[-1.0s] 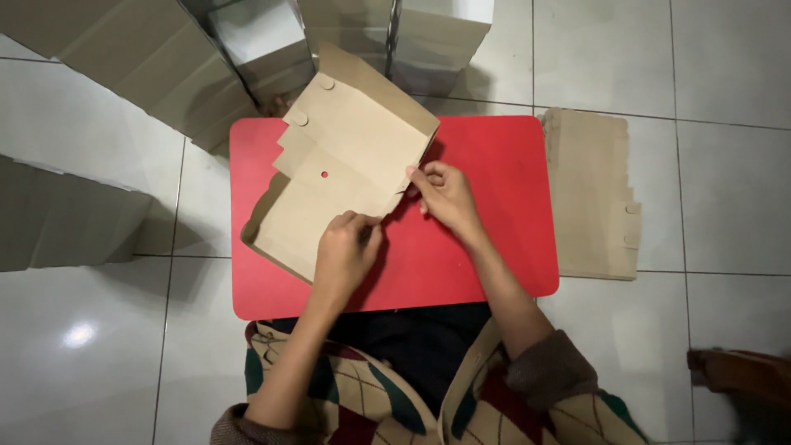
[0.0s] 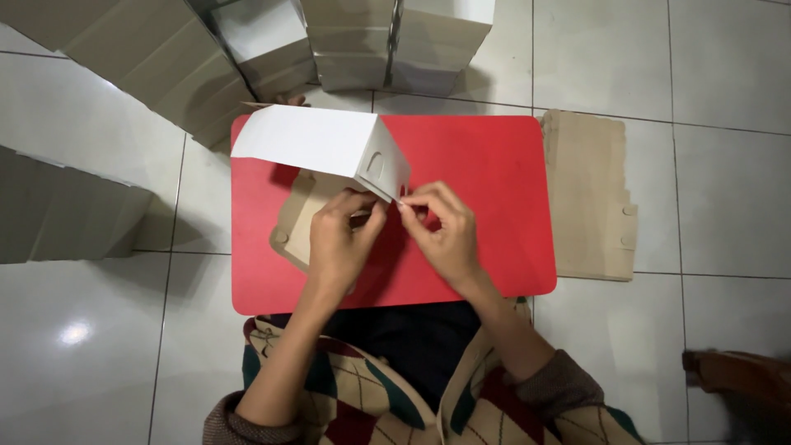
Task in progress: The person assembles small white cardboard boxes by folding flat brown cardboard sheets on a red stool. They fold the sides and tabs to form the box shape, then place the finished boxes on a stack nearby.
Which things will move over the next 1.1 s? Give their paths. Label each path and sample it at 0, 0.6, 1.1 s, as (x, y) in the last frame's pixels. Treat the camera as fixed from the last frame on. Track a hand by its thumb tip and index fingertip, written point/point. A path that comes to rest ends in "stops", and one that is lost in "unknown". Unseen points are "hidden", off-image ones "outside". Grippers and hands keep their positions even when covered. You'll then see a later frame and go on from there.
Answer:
left hand: (380, 206)/(381, 203) (380, 208)/(381, 205) (394, 218)/(388, 216)

